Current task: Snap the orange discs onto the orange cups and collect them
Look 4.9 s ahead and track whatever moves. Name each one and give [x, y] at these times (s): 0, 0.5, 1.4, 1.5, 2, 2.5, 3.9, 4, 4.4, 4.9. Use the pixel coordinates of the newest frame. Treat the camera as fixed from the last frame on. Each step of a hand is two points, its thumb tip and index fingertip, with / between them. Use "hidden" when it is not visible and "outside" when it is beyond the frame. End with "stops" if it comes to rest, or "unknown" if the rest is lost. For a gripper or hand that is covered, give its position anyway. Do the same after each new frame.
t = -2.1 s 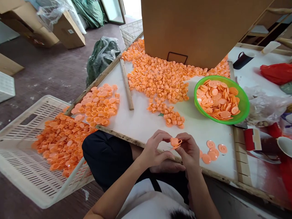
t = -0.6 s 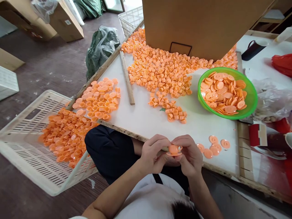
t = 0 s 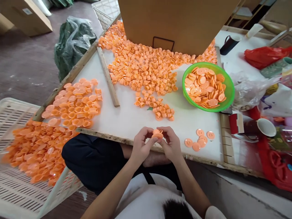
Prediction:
orange cup with disc: [157, 134] [135, 128] [99, 117] [99, 117] [99, 117] [99, 117] [99, 117] [99, 117] [99, 117] hidden
orange disc: [200, 132] [198, 132] [166, 132] [165, 134] [163, 139] [164, 138] [159, 150] [158, 150] [153, 140] hidden
small orange cup: hidden hidden [162, 129] [161, 131] [161, 136] [163, 134] [161, 144] [159, 144] [154, 135] hidden
left hand: [158, 137]/[156, 135] [102, 115]/[92, 109] [159, 130]/[160, 132] [159, 131]/[159, 134] [157, 137]/[159, 140] [165, 147]/[162, 137] [157, 149]/[161, 140] [158, 149]/[161, 141] [155, 139]/[156, 135] [109, 116]/[105, 110]
right hand: [157, 138]/[157, 128] [198, 133]/[201, 130] [166, 131]/[167, 130] [164, 134]/[165, 131] [162, 136]/[163, 135] [167, 138]/[169, 137] [164, 149]/[162, 142] [164, 150]/[162, 141] [156, 138]/[156, 133] [202, 131]/[201, 126]

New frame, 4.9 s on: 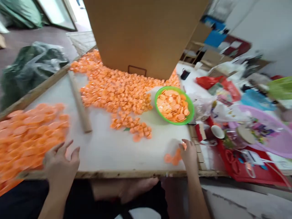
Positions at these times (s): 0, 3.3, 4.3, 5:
orange disc: [183, 146] [141, 152] hidden hidden
orange disc: hidden hidden [181, 151] [169, 146]
left hand: [81, 145]/[75, 138] [141, 153]/[138, 148] [139, 142]/[141, 135] [133, 134]/[132, 134]
right hand: [178, 144]/[177, 139] [140, 152]/[141, 152] [181, 150]/[182, 148] [171, 143]/[171, 144]

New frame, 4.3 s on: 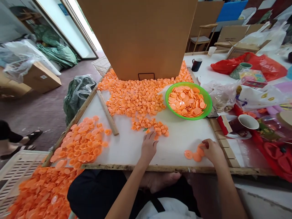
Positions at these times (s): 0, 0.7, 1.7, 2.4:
orange disc: [202, 147] [185, 142] [162, 143] [159, 150]
small orange cup: hidden [148, 131] [158, 142] [158, 146]
left hand: [156, 141]/[157, 134] [149, 134]/[149, 134] [159, 147]/[161, 149] [159, 153]/[160, 150]
right hand: [202, 146]/[202, 143] [186, 139]/[187, 140] [164, 144]/[162, 144] [159, 151]/[160, 145]

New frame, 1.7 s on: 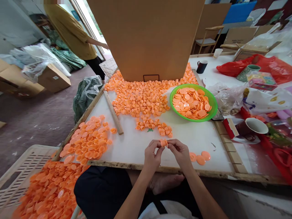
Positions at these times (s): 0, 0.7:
orange disc: [166, 144] [163, 151]
right hand: [169, 145]/[167, 145] [164, 152]/[164, 145]

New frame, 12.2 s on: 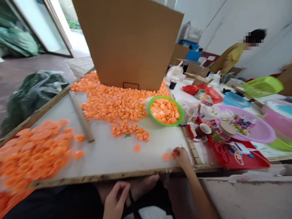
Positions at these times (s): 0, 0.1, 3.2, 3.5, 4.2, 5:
orange disc: [173, 155] [175, 154] [139, 153] [151, 148] [157, 144] [139, 154]
orange disc: [137, 148] [137, 148] hidden hidden [149, 151] [149, 151]
left hand: [131, 184]/[129, 189] [130, 172]/[129, 179] unknown
right hand: [175, 153]/[174, 153] [176, 153]/[176, 154] [140, 150]/[143, 151] [152, 147]/[152, 147] [158, 143]/[159, 142] [140, 153]/[139, 151]

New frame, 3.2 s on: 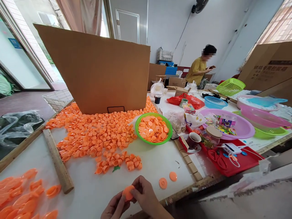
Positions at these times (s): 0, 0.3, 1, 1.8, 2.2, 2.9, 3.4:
orange disc: [129, 193] [143, 180] [150, 171] [128, 195] [130, 194] [126, 203] [117, 205]
small orange cup: hidden hidden hidden [124, 198] [126, 198] [123, 202] [115, 201]
right hand: [129, 189]/[134, 188] [144, 178]/[145, 178] [151, 170]/[152, 168] [129, 193]/[128, 191] [129, 194]/[129, 192] [128, 200]/[130, 194] [118, 207]/[117, 195]

